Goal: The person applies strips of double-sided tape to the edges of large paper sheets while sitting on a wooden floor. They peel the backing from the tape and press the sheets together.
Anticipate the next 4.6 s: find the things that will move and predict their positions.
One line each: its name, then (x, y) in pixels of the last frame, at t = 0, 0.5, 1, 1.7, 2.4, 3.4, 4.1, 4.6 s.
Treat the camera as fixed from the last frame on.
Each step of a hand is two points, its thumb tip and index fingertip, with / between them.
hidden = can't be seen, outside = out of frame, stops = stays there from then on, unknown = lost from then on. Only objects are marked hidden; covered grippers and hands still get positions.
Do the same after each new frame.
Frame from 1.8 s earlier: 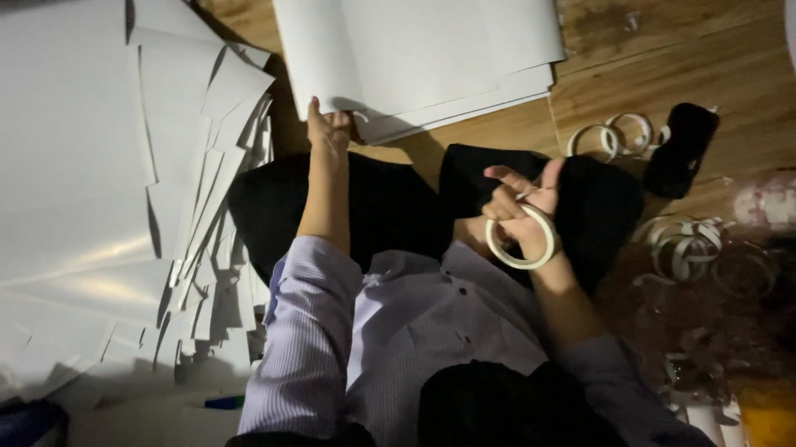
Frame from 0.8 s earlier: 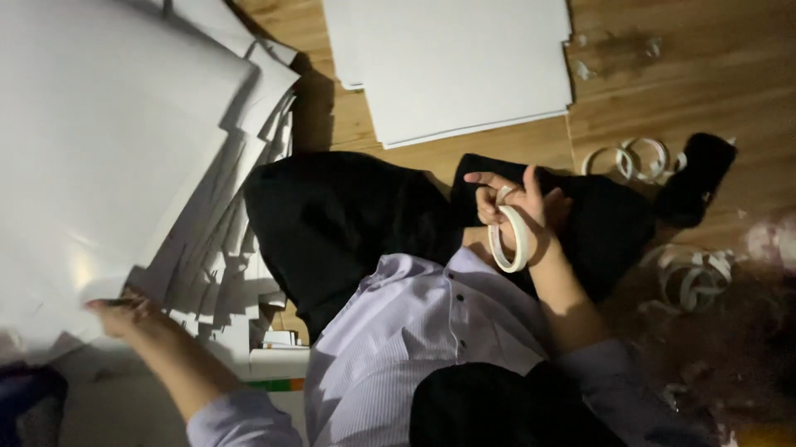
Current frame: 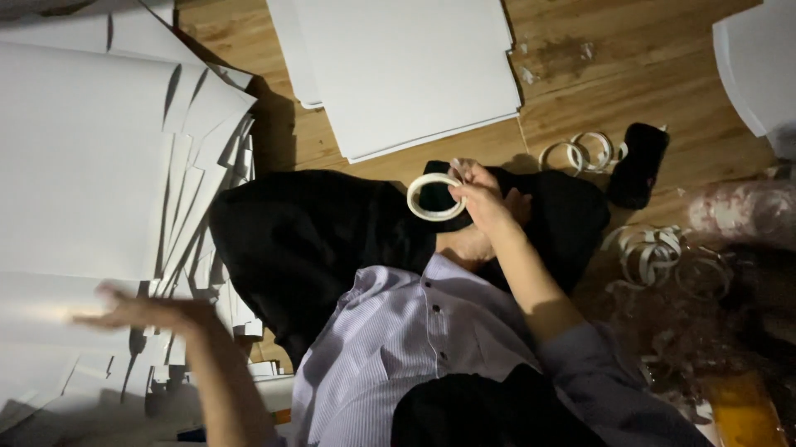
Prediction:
white double-sided tape roll: (437, 196) (448, 183) (429, 203) (397, 171) (376, 166) (374, 170) (383, 140) (412, 155)
left hand: (143, 285)/(132, 297) (432, 182)/(427, 176) (392, 181)/(389, 181) (359, 183)/(345, 156) (368, 193)/(350, 164) (361, 185)/(343, 161) (357, 179)/(345, 152) (361, 79)/(347, 49)
right hand: (452, 191)/(453, 163) (443, 188)/(440, 166) (408, 179)/(409, 177) (371, 148)/(375, 145) (347, 145)/(350, 146) (349, 147)/(354, 149) (353, 143)/(370, 121) (387, 143)/(397, 132)

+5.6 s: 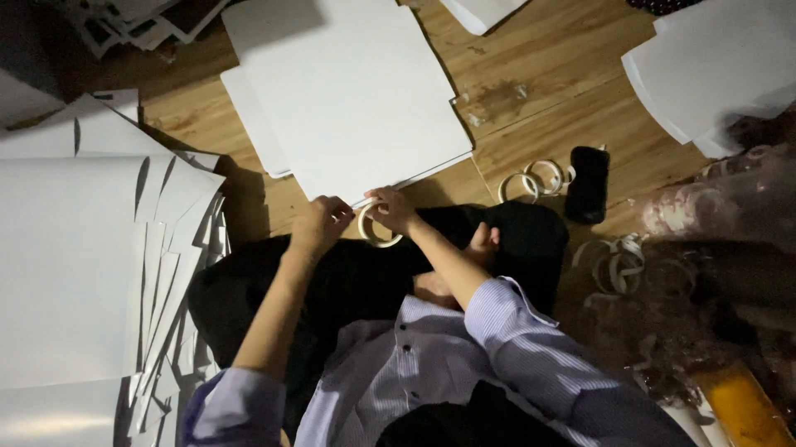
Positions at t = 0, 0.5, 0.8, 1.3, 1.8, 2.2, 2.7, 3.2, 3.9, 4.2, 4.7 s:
white double-sided tape roll: (381, 223) (379, 224) (383, 219) (378, 203) (387, 203) (389, 211) (388, 211) (386, 212) (387, 212) (384, 214) (414, 196)
left hand: (350, 215)/(347, 208) (345, 239)/(344, 207) (344, 239)/(329, 200) (329, 232)/(319, 207) (325, 211)/(316, 204) (337, 234)/(324, 208) (346, 244)/(323, 209) (345, 244)/(323, 209) (346, 243)/(320, 206) (349, 226)/(333, 188) (385, 223)/(358, 186)
right hand: (365, 215)/(365, 196) (369, 199)/(367, 190) (366, 197)/(366, 188) (354, 199)/(358, 195) (359, 192)/(362, 191) (360, 193)/(364, 190) (364, 192)/(364, 189) (362, 193)/(365, 190) (361, 192)/(363, 189) (363, 191)/(366, 193) (383, 183)/(391, 173)

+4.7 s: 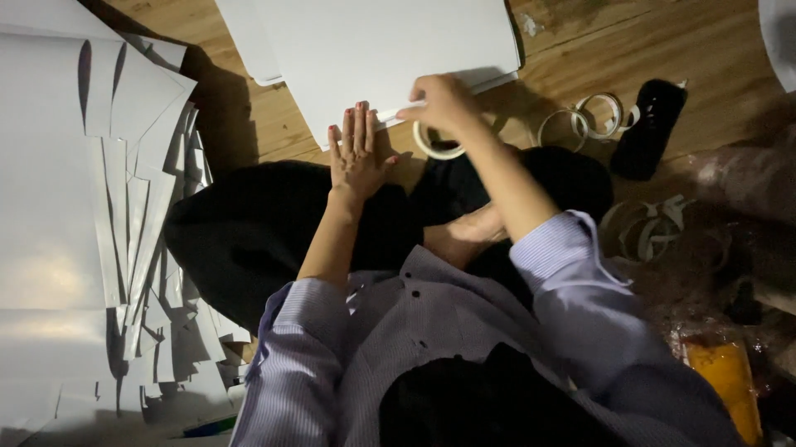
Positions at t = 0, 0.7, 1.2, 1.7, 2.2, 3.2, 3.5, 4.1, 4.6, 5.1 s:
white double-sided tape roll: (439, 135) (553, 77) (548, 88) (545, 92) (546, 95) (539, 96) (540, 91) (540, 94) (553, 82) (611, 63)
left hand: (398, 161)/(369, 112) (399, 160)/(374, 111) (400, 156)/(375, 110) (401, 158)/(376, 110) (400, 160)/(377, 110) (473, 138)/(452, 81) (399, 154)/(360, 115) (509, 100)/(522, 57) (510, 83)/(524, 54) (519, 86)/(528, 53)
right hand: (402, 114)/(413, 100) (520, 63)/(522, 66) (520, 59)/(525, 65) (526, 61)/(527, 69) (519, 63)/(521, 61) (516, 64)/(520, 69) (514, 61)/(519, 63) (521, 58)/(518, 61) (527, 53)/(527, 56) (564, 19)/(570, 39)

